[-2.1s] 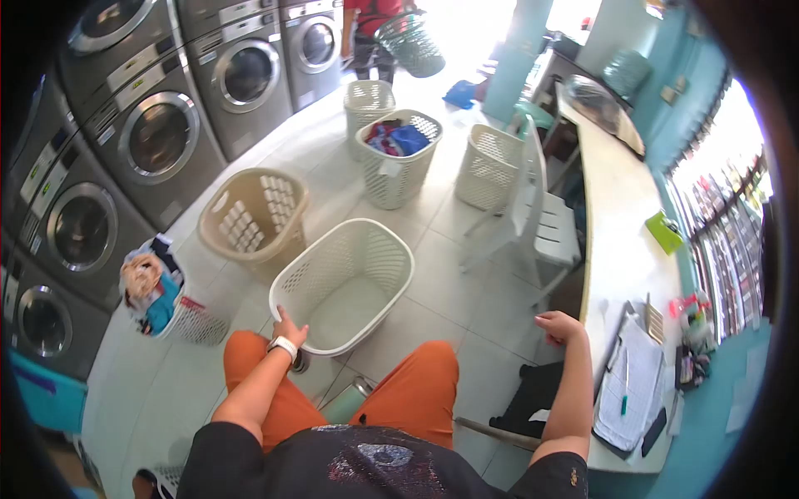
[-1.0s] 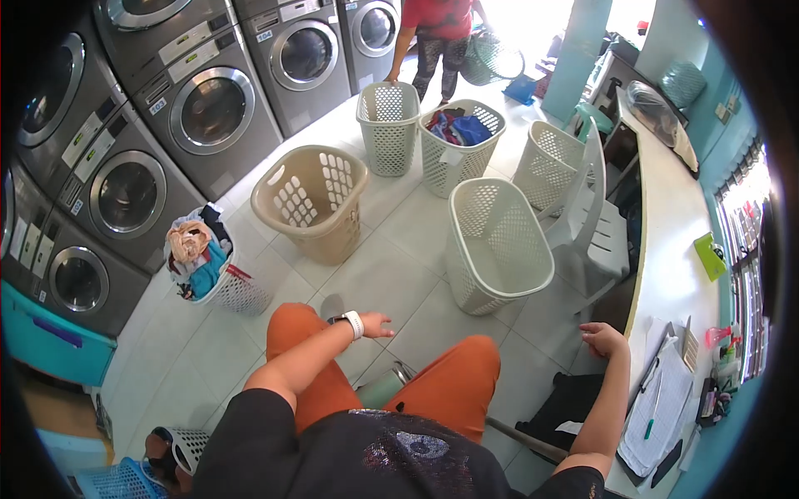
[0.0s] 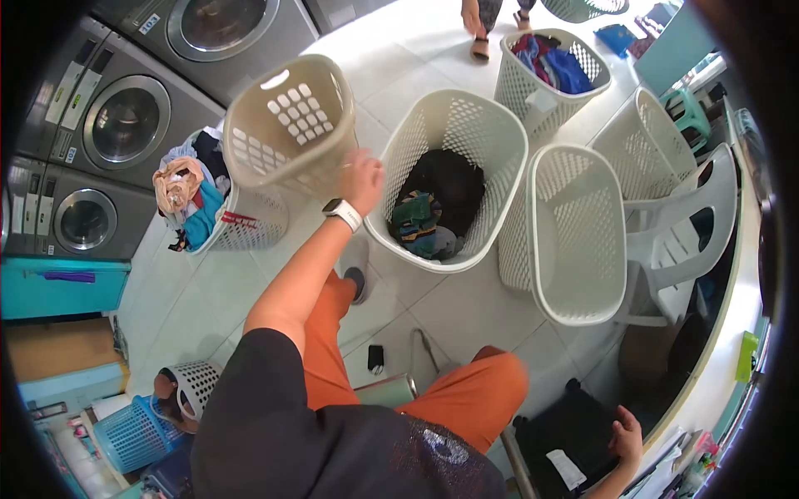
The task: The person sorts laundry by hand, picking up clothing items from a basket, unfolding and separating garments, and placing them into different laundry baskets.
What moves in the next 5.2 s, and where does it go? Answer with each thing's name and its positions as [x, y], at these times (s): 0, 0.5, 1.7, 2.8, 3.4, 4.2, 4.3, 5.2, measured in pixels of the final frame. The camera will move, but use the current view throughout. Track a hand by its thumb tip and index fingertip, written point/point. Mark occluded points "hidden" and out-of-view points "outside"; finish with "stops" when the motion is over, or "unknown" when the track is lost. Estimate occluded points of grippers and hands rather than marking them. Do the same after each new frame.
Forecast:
white basket with dark clothes: [447, 180] [441, 204] [417, 265] [417, 265] [414, 257] [436, 98] [435, 63] outside
bunch of dark and gray clothes: [437, 203] [437, 203] [425, 277] [422, 306] [415, 302] [415, 302] [415, 302] hidden
left hand: [384, 180]/[376, 172] [420, 316]/[419, 292] [410, 273]/[418, 255] [389, 334]/[389, 291] [400, 368]/[413, 355] [453, 158]/[474, 142] [466, 112]/[473, 86] [313, 342]/[305, 320]

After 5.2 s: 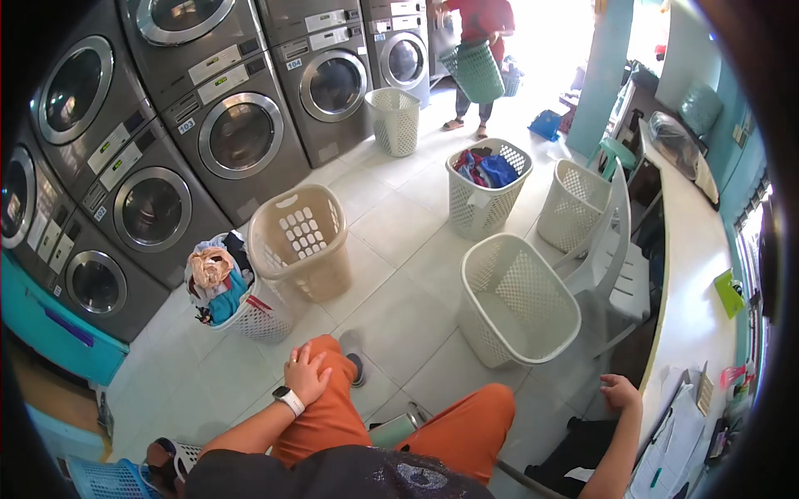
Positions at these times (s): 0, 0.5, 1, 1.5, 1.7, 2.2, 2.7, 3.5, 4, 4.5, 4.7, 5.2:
beige laundry basket: [301, 242] [301, 242] [301, 242] [301, 242] [301, 242] [301, 242] [301, 242] [301, 241] [350, 180] stops
white basket heaped with colorful clothes: [233, 288] [233, 288] [233, 288] [233, 288] [233, 288] [233, 288] [233, 288] [233, 288] [233, 288] [232, 289] [231, 290] [273, 306]
left hand: [329, 371]/[323, 354] [327, 372]/[322, 359] [323, 370]/[317, 360] [319, 368]/[315, 358] [319, 368]/[315, 359] [363, 361]/[362, 352] [413, 176]/[397, 152] [290, 283]/[269, 266] unknown
right hand: [602, 391]/[601, 380] [598, 388]/[601, 372] [600, 383]/[601, 373] [647, 361]/[662, 342] [643, 367]/[660, 345] [629, 366]/[637, 354] [633, 362]/[639, 354] [634, 357]/[640, 351] unknown

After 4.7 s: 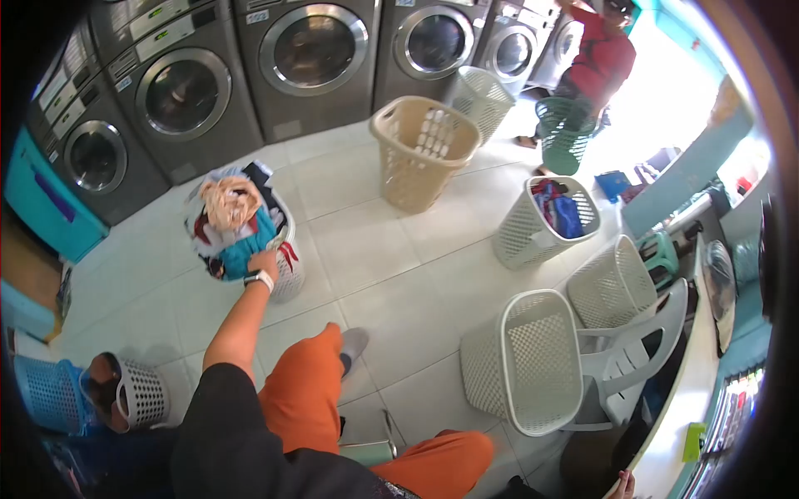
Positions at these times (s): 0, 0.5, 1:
white basket heaped with colorful clothes: [242, 230] [288, 272] [361, 281]
left hand: [271, 259]/[273, 258] [351, 302]/[349, 293] [369, 357]/[371, 348]

